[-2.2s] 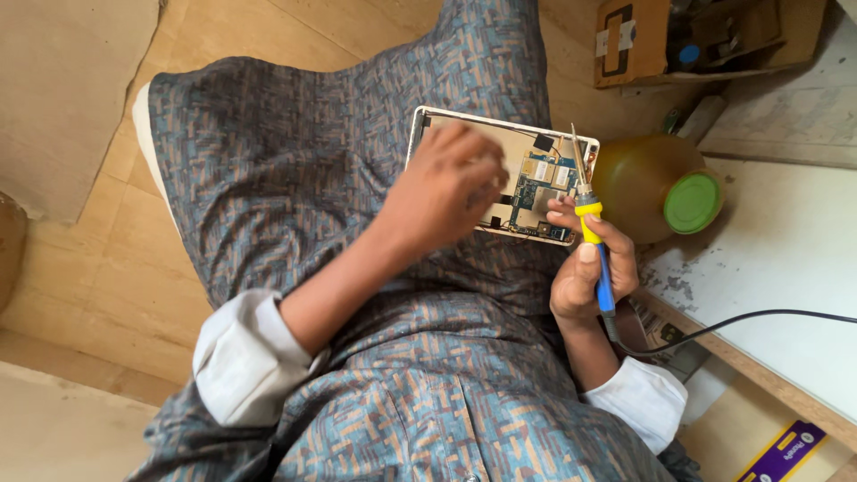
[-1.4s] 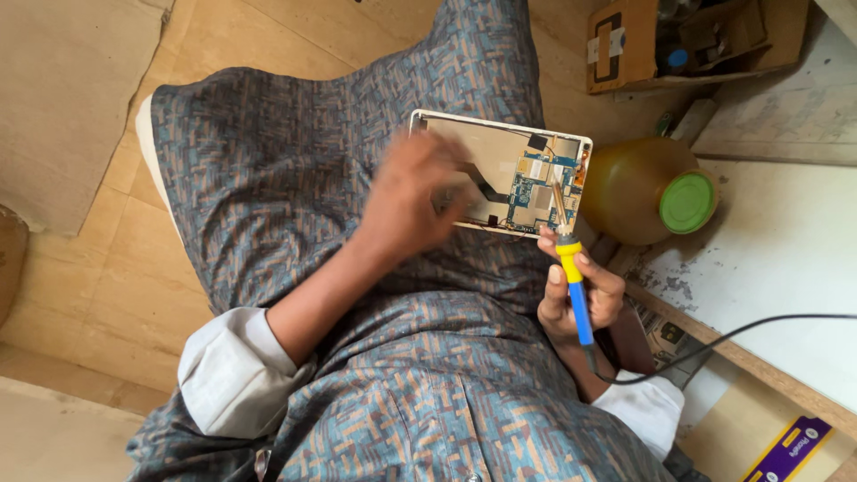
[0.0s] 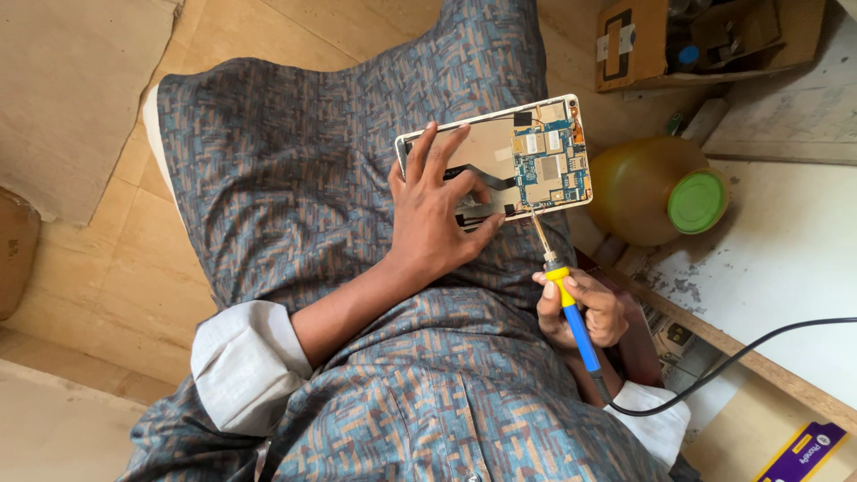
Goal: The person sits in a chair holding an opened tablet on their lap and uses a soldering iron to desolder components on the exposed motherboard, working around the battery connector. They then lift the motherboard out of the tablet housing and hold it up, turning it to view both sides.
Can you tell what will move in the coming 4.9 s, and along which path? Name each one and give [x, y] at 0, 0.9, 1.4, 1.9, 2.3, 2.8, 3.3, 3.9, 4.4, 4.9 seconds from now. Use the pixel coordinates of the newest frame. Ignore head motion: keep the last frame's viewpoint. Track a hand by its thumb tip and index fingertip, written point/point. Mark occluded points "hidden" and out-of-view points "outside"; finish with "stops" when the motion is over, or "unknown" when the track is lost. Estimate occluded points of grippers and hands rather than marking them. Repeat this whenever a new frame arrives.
left hand: [494, 221]/[475, 205] [500, 217]/[481, 204] [501, 218]/[481, 204] [501, 218]/[481, 204] [500, 217]/[482, 204] [499, 219]/[480, 205] [500, 220]/[482, 205] [500, 220]/[482, 206] [497, 217]/[481, 203] [507, 226]/[501, 214]

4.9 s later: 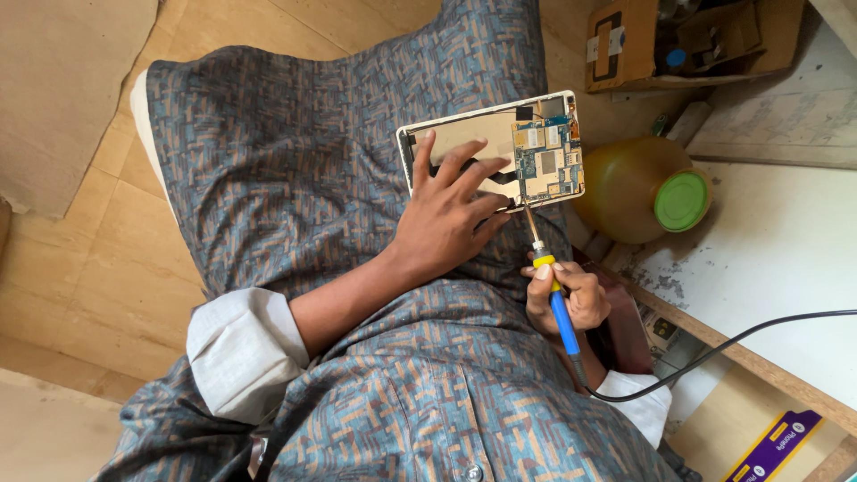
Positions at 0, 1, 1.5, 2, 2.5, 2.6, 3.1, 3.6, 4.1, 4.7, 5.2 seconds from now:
blue and yellow soldering iron: [549, 273] [624, 260] [601, 256] [580, 278] [567, 282] [567, 283] [564, 278] stops
left hand: [502, 219]/[496, 208] [510, 214]/[509, 205] [502, 217]/[507, 202] [512, 208]/[507, 195] [522, 208]/[516, 194] [523, 208]/[515, 193] [519, 208]/[509, 195] [520, 208]/[510, 195] stops
right hand: [542, 263]/[555, 271] [616, 256]/[645, 250] [581, 251]/[614, 239] [566, 272]/[590, 261] [554, 273]/[574, 268] [553, 274]/[574, 269] [554, 269]/[570, 263] [555, 265]/[571, 257] [555, 265]/[567, 259] stops

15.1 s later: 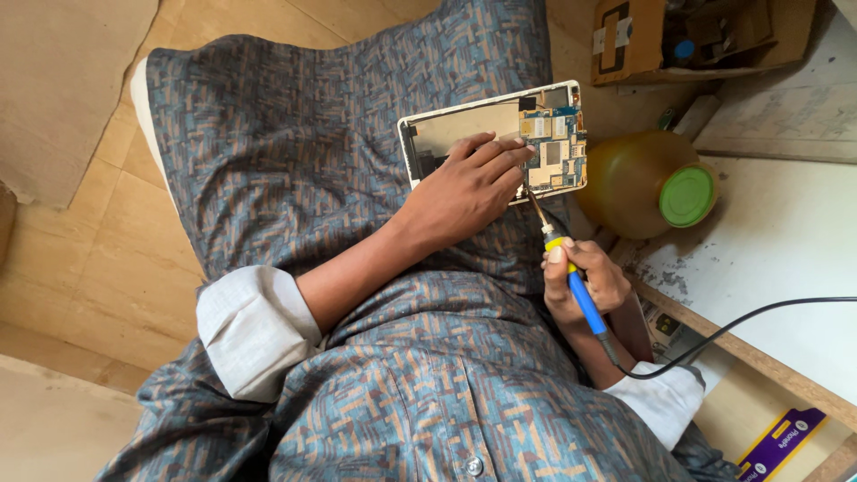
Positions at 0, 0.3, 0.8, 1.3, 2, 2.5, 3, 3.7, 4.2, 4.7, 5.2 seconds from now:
blue and yellow soldering iron: [564, 256] [568, 259] [567, 262] [568, 261] [561, 260] [544, 261] [553, 260] [539, 262] [547, 261] [604, 252] [624, 235]
left hand: [514, 192]/[517, 171] [512, 194]/[516, 175] [515, 195]/[515, 179] [516, 194]/[515, 178] [513, 195]/[513, 176] [510, 192]/[512, 175] [509, 193]/[513, 173] [508, 192]/[513, 173] [510, 191]/[512, 174] [514, 198]/[512, 183] [478, 196]/[474, 187]
right hand: [554, 248]/[562, 249] [559, 251]/[568, 247] [560, 253]/[572, 253] [562, 251]/[571, 252] [556, 250]/[563, 253] [537, 254]/[549, 254] [551, 251]/[558, 251] [531, 256]/[542, 252] [542, 255]/[552, 250] [595, 271]/[610, 233] [619, 250]/[633, 214]

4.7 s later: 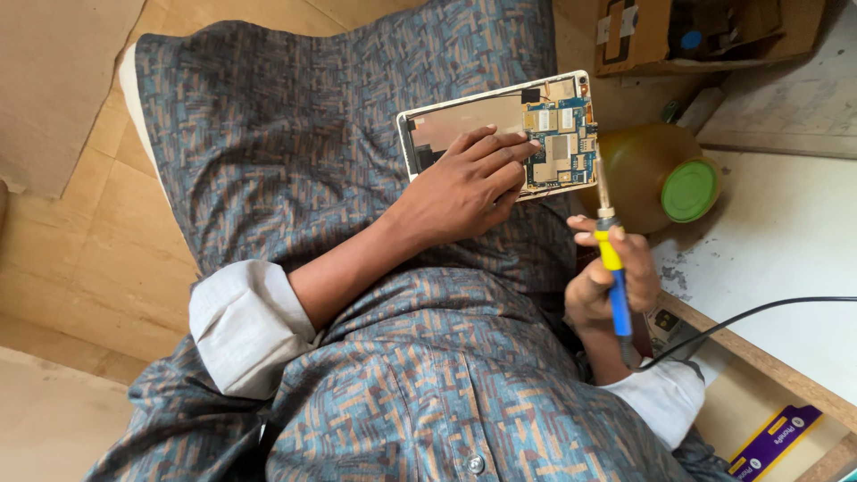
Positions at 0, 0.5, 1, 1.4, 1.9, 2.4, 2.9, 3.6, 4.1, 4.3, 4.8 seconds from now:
opened white tablet: [498, 142] [495, 144] [495, 146] [490, 146] [496, 121] [510, 118] stops
blue and yellow soldering iron: [609, 248] [630, 231] [624, 227] [616, 229] [598, 213] [578, 206] [586, 242] [546, 276] [541, 270] stops
left hand: [517, 191]/[516, 176] [481, 188]/[477, 179] [480, 179]/[472, 125] [438, 126]/[430, 104] [499, 52]/outside [490, 39]/outside [503, 206]/[499, 189] [499, 197]/[497, 184] stops
right hand: [599, 267]/[616, 229] [625, 245]/[639, 208] [616, 245]/[631, 205] [606, 254]/[606, 209] [571, 254]/[586, 202] [558, 233]/[573, 190] [573, 254]/[598, 222] [535, 272]/[551, 263] [533, 264]/[546, 257] stops

